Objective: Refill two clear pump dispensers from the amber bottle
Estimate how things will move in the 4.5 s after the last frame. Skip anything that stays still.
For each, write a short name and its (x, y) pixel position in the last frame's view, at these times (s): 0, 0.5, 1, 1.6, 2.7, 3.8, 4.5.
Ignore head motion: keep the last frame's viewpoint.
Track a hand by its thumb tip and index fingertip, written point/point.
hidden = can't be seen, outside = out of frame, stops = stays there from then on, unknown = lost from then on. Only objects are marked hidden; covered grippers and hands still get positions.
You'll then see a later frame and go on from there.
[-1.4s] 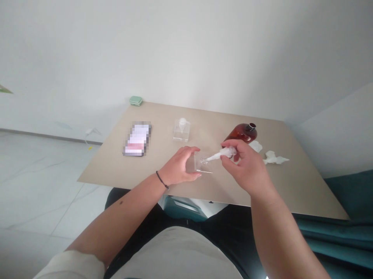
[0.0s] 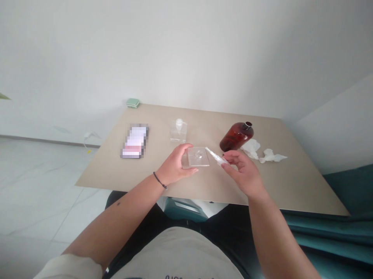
amber bottle: (237, 136) (237, 136) (237, 136) (237, 136) (239, 137) hidden (219, 157)
right hand: (221, 163)/(223, 156) (223, 162)/(224, 156) (220, 163)/(221, 158) (220, 163)/(221, 157) (228, 143)/(250, 128) unknown

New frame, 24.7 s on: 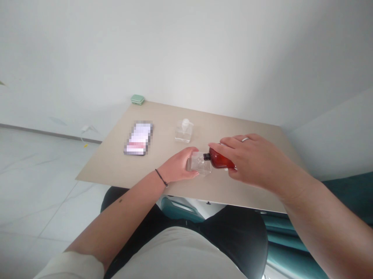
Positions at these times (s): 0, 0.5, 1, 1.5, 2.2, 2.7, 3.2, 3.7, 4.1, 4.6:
amber bottle: (224, 157) (224, 157) (224, 156) (223, 155) (222, 155) (222, 155) (221, 153) stops
right hand: (229, 160)/(212, 148) (229, 160)/(212, 149) (229, 159)/(212, 148) (227, 158)/(211, 149) (227, 158)/(212, 150) (226, 156)/(210, 149) (226, 153)/(212, 152) stops

